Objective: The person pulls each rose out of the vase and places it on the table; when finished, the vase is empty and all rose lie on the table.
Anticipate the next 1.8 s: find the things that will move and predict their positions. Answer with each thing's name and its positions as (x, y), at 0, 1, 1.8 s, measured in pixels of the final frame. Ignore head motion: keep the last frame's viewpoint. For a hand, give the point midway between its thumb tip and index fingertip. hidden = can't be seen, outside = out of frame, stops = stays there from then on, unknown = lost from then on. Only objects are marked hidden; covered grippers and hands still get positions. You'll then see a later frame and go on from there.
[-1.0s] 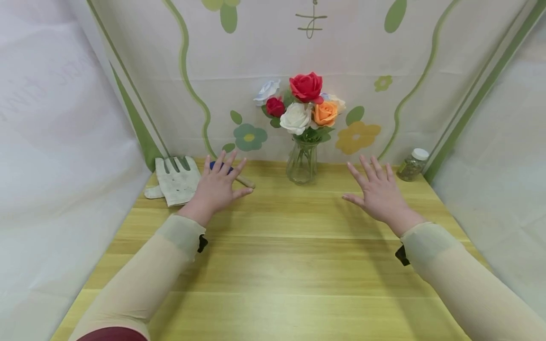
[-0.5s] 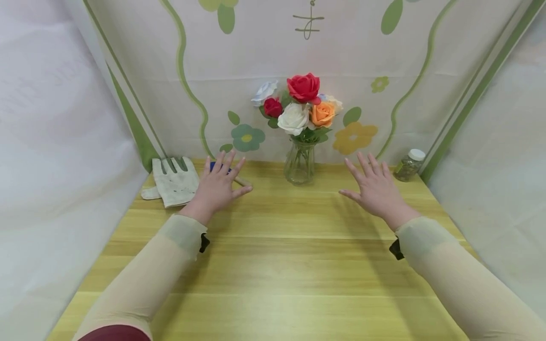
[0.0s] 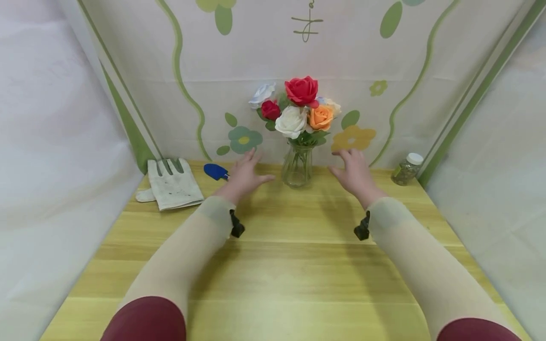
orange rose: (321, 117) (321, 116) (333, 104)
left hand: (268, 165) (301, 145) (300, 146)
right hand: (332, 161) (316, 140) (323, 127)

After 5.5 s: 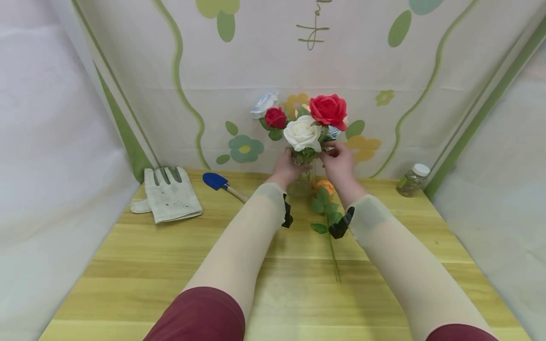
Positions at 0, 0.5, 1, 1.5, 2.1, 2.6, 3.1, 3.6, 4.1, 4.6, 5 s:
large red rose: (328, 110) (318, 105) (317, 98) (341, 98) (386, 55) (480, 11) (401, 102) (365, 169) (356, 186) (360, 183) (360, 183)
right hand: (322, 147) (326, 140) (330, 132) (328, 125) (345, 100) (407, 79) (402, 153) (376, 204) (365, 219) (362, 203) (317, 158)

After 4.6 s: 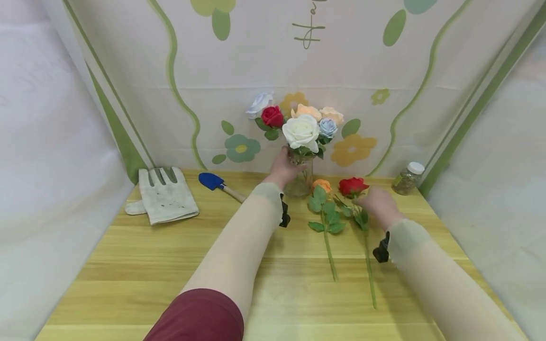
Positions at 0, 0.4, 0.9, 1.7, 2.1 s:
white rose: (300, 133) (300, 133) (292, 129) (299, 105) (343, 65)
right hand: (359, 202) (314, 157) (301, 152) (305, 134) (328, 108)

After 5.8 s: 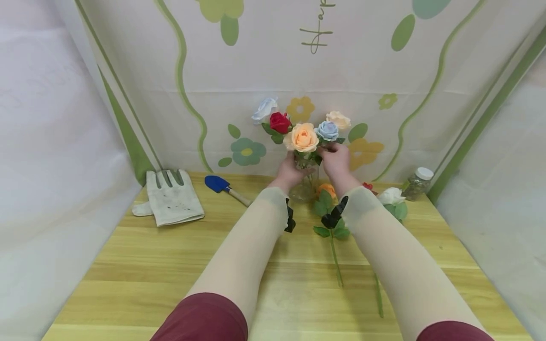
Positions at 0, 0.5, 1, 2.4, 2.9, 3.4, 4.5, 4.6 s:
small blue rose: (328, 131) (352, 95) (441, 35) hidden (426, 208) (434, 211) stops
left hand: (306, 156) (306, 155) (307, 156) (307, 155) (307, 155) (306, 155) (295, 161) (294, 159)
right hand: (320, 147) (339, 113) (409, 69) unknown

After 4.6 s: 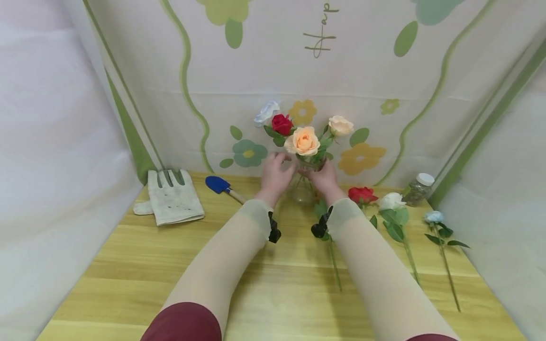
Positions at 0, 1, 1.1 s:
large peach rose: (303, 142) (316, 110) (317, 99)
left hand: (296, 161) (317, 124) (319, 115)

